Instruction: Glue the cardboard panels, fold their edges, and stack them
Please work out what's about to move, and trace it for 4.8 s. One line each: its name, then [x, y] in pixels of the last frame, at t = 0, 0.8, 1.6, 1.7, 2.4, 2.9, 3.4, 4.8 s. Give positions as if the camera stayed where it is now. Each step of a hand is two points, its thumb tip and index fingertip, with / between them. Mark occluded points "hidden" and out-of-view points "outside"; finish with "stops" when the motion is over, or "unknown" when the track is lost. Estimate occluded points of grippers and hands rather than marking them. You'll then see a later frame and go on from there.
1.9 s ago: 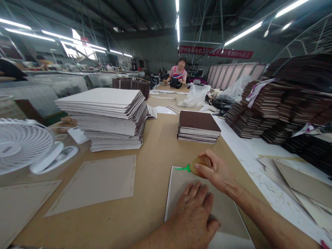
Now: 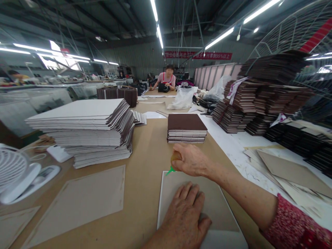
amber glue bottle with green nozzle: [176, 159] [190, 158] [223, 160] [227, 160] [221, 161] [196, 159] [178, 159] [232, 164]
right hand: [177, 160]/[178, 157] [191, 160]/[191, 157] [221, 161]/[222, 159] [225, 161]/[225, 160] [218, 162]/[219, 160] [194, 161]/[195, 158] [178, 161]/[178, 157] [229, 163]/[230, 162]

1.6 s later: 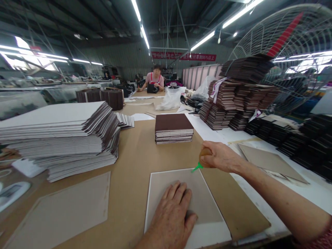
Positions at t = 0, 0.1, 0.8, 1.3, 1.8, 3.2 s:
amber glue bottle with green nozzle: [206, 156] [209, 156] [204, 157] [181, 158] [163, 159] [214, 158]
right hand: [204, 157]/[205, 155] [207, 157]/[208, 155] [202, 158]/[202, 156] [179, 159]/[181, 156] [163, 161]/[163, 157] [212, 158]/[212, 157]

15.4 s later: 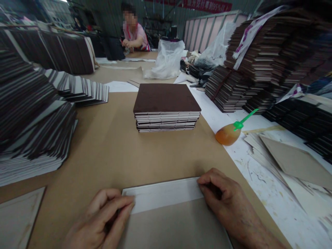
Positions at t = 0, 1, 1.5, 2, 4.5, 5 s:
white panel with tan lining: [171, 227] [172, 241] [172, 158] [172, 83] [170, 88] [170, 88]
white paper strip: [165, 194] [168, 199] [169, 125] [170, 60] [164, 61] [164, 61]
right hand: [206, 184]/[202, 191] outside/[225, 233] unknown

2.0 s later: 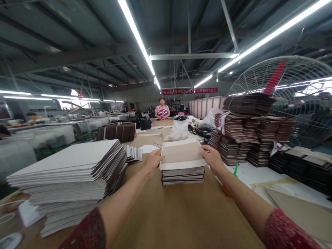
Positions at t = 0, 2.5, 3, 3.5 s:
white panel with dark edges: [70, 155] [61, 152] [67, 144] [148, 222]
left hand: [166, 151]/[165, 149] [102, 156]/[96, 153] [84, 142]/[79, 138] outside/[179, 217]

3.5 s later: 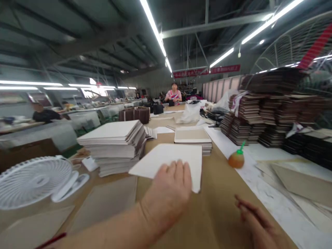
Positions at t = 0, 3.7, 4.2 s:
white panel with dark edges: [169, 162] [193, 224] [193, 224]
tan lining sheet: [34, 230] [184, 171] [191, 165]
right hand: [245, 207]/[240, 201] [230, 171]/[228, 161] [233, 158]/[234, 147]

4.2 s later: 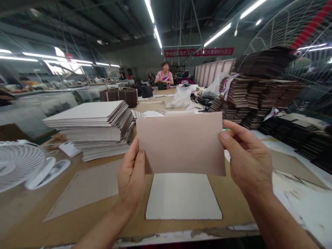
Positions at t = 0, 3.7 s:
tan lining sheet: [181, 144] [179, 175]
right hand: [223, 134]/[225, 124] [201, 170]/[199, 165]

